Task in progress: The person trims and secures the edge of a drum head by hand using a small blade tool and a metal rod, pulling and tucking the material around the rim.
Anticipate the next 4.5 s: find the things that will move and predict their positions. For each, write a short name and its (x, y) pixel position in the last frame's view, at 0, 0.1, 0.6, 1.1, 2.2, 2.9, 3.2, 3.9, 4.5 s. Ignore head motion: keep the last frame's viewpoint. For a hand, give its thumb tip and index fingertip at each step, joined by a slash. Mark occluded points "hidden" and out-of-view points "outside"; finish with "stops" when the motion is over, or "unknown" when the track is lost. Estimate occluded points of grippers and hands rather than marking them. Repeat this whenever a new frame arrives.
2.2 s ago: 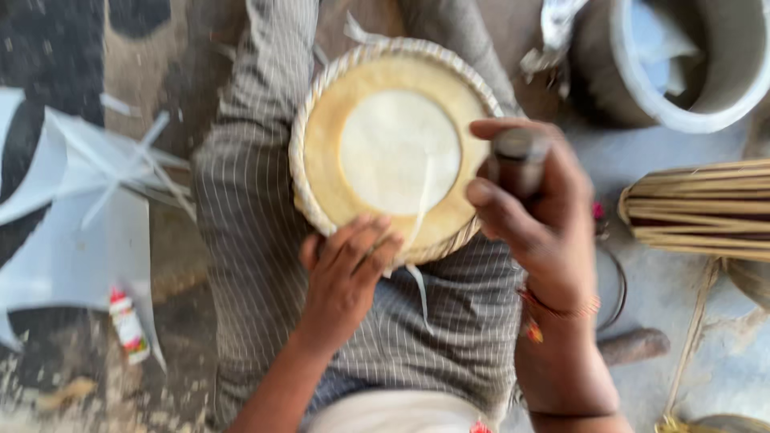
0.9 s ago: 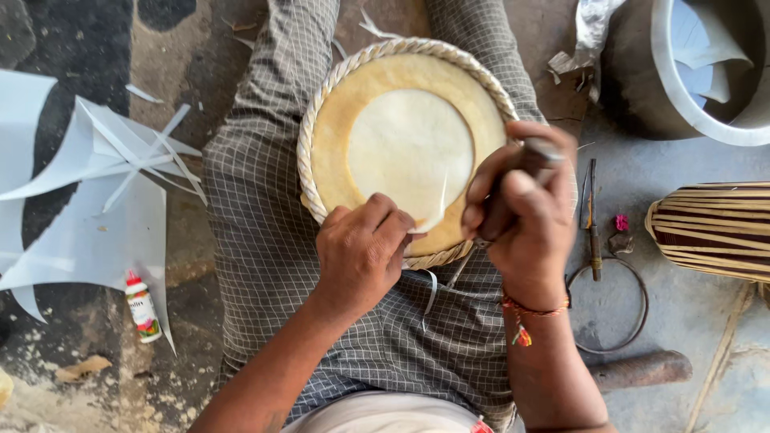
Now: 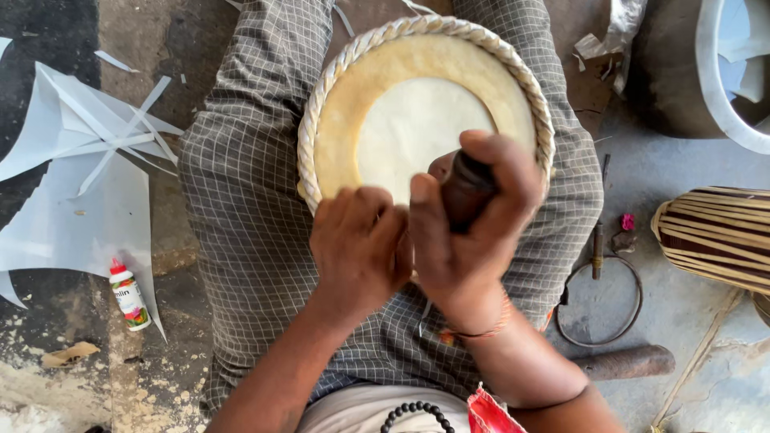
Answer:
wooden-handled awl: (462, 198) (426, 206) (433, 208) (433, 208) (433, 208) (433, 208) (433, 208) (433, 208) (446, 200)
white lacing strip: (425, 313) (404, 146) (406, 289) (401, 298) (404, 307) (397, 298) (398, 297) (397, 288) (431, 188)
left hand: (409, 218)/(397, 229) (406, 213)/(396, 216) (399, 291)/(383, 284) (402, 304)/(398, 291) (418, 320)/(416, 312) (391, 274)/(391, 276) (400, 275)/(399, 268) (402, 271)/(402, 263) (393, 270)/(404, 257)
right hand: (412, 182)/(465, 147) (399, 189)/(448, 161) (403, 315)/(413, 290) (414, 335)/(407, 341) (429, 324)/(432, 313) (395, 380)/(385, 336) (397, 371)/(388, 336) (445, 310)/(453, 290) (426, 207)/(467, 135)

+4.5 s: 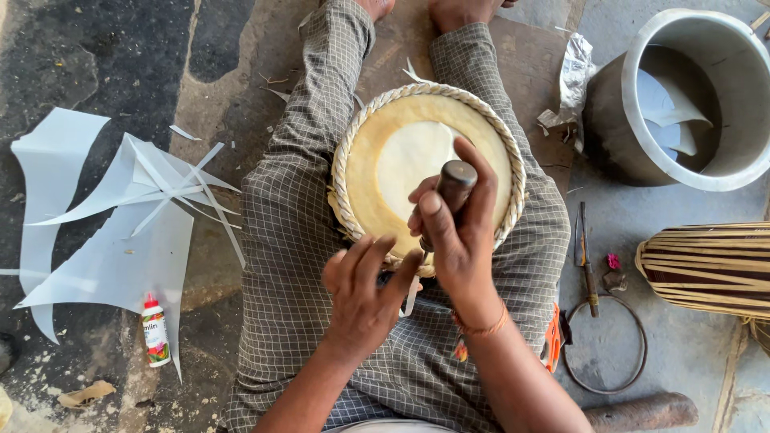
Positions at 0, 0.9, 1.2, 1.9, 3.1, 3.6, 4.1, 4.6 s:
wooden-handled awl: (445, 204) (455, 244) (478, 232) (522, 231) (495, 178) (525, 264) (518, 309) (519, 276)
white lacing strip: (411, 295) (411, 295) (411, 295) (433, 192) (436, 215) stops
left hand: (404, 275)/(413, 260) (413, 264)/(416, 251) (414, 276)/(418, 252) (447, 232)/(430, 234) (421, 270)/(420, 264) (429, 281)/(420, 269) (432, 279)/(427, 262) (432, 279)/(425, 265)
right hand: (429, 197)/(456, 148) (432, 253)/(455, 221) (441, 237)/(461, 206) (514, 217)/(515, 186) (534, 162)/(542, 149) (554, 287)/(548, 260) (525, 347)/(504, 301) (533, 305)/(503, 271)

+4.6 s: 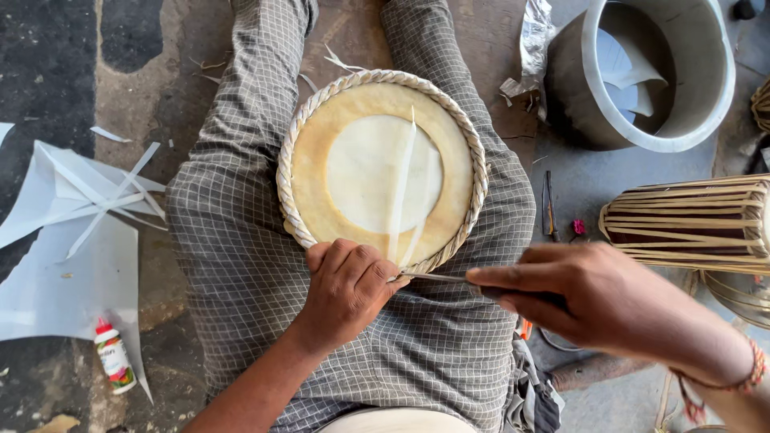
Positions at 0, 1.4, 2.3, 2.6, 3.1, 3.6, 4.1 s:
drum with braided rim: (381, 173) (397, 184) (399, 189) (399, 189) (399, 189) (391, 185) (389, 181)
wooden-handled awl: (493, 287) (418, 342) (433, 375) (433, 375) (433, 375) (419, 357) (418, 355)
white lacing strip: (397, 229) (413, 203) (436, 283) (415, 288) (372, 251) (391, 240) (393, 236)
left hand: (404, 284)/(395, 274) (412, 232)/(394, 220) (434, 317)/(417, 299) (442, 333)/(429, 332) (374, 261)/(363, 265) (386, 252)/(377, 259) (393, 259)/(386, 261)
right hand: (510, 310)/(477, 276) (410, 334)/(389, 317) (453, 340)/(448, 323) (448, 343)/(437, 319) (415, 348)/(424, 290) (391, 369)/(401, 303) (392, 362)/(397, 308)

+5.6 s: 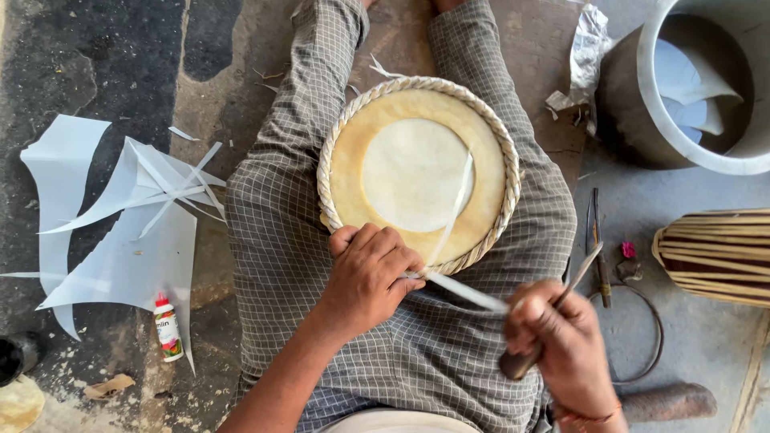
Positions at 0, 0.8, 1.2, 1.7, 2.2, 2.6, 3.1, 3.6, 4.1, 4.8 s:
drum with braided rim: (417, 176) (411, 182) (408, 175) (406, 167) (404, 174) (403, 166) (408, 175) stops
wooden-handled awl: (544, 321) (662, 325) (563, 239) (495, 196) (514, 345) (456, 335) (457, 354) (457, 354) (457, 354) (437, 339)
white lacing strip: (455, 286) (427, 279) (427, 279) (427, 279) (427, 279) (427, 279) (457, 303) (467, 304) (447, 298) (412, 251)
left hand: (425, 285)/(417, 270) (420, 292)/(416, 274) (426, 292)/(418, 278) (427, 288)/(417, 275) (425, 287)/(416, 276) (420, 280)/(415, 270) (442, 262)/(448, 260) (446, 288)/(440, 282) (469, 331)/(454, 331) (410, 257)/(396, 262)
right hand: (533, 305)/(526, 318) (657, 361)/(691, 324) (577, 230)/(605, 186) (551, 170)/(567, 160) (528, 382)/(513, 325) (469, 353)/(467, 310) (489, 314)/(457, 307) (494, 334)/(477, 329) (471, 334)/(452, 304) (427, 346)/(419, 306)

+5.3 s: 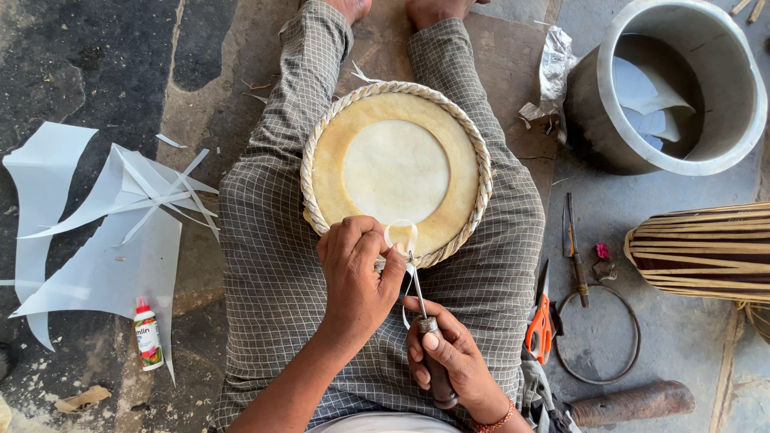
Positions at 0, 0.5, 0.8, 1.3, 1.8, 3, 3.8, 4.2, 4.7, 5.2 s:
drum with braided rim: (396, 174) (398, 170) (399, 162) (402, 175) (402, 172) (393, 168) (376, 152) (394, 146) (399, 178) (397, 181)
wooden-handled awl: (428, 336) (430, 332) (442, 342) (468, 365) (468, 365) (471, 233) (422, 201) (432, 276) (424, 299) (424, 299)
white lacing strip: (403, 237) (415, 235) (422, 266) (431, 253) (429, 256) (395, 88) (369, 85) (413, 133) (442, 283) (440, 255)
left hand: (399, 249)/(389, 250) (410, 257)/(403, 256) (409, 263)/(403, 258) (398, 266)/(402, 249) (406, 280)/(408, 255) (413, 125)/(386, 145) (386, 117)/(374, 133) (421, 200)/(406, 206) (417, 260)/(420, 248) (419, 266)/(408, 252)
right hand: (428, 334)/(405, 301) (426, 354)/(421, 311) (456, 416)/(449, 390) (481, 314)/(477, 335) (494, 302)/(483, 317) (470, 262)/(481, 214) (418, 235)/(438, 202) (455, 261)/(409, 256) (438, 265)/(419, 281) (454, 291)/(455, 271)

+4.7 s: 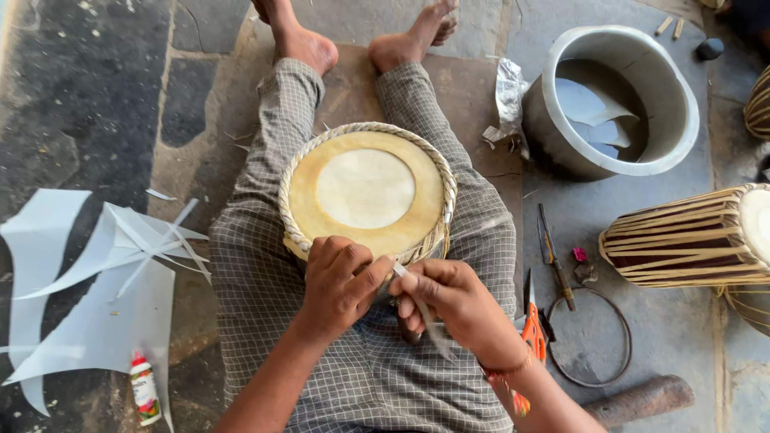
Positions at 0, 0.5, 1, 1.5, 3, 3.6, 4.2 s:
wooden-handled awl: (408, 315) (408, 315) (408, 315) (408, 315) (435, 283) (460, 320) (457, 326)
white lacing strip: (411, 286) (405, 257) (361, 245) (363, 238) (406, 245) (408, 276) (409, 272)
left hand: (392, 273)/(393, 261) (393, 276)/(381, 265) (387, 263)/(380, 257) (383, 254)/(375, 250) (387, 255)/(387, 251) (401, 258)/(388, 237) (400, 252)/(392, 232)
right hand: (413, 277)/(398, 294) (429, 298)/(427, 278) (423, 285)/(426, 249) (424, 306)/(424, 278) (400, 293)/(410, 297) (445, 306)/(445, 289) (458, 363)/(466, 311)

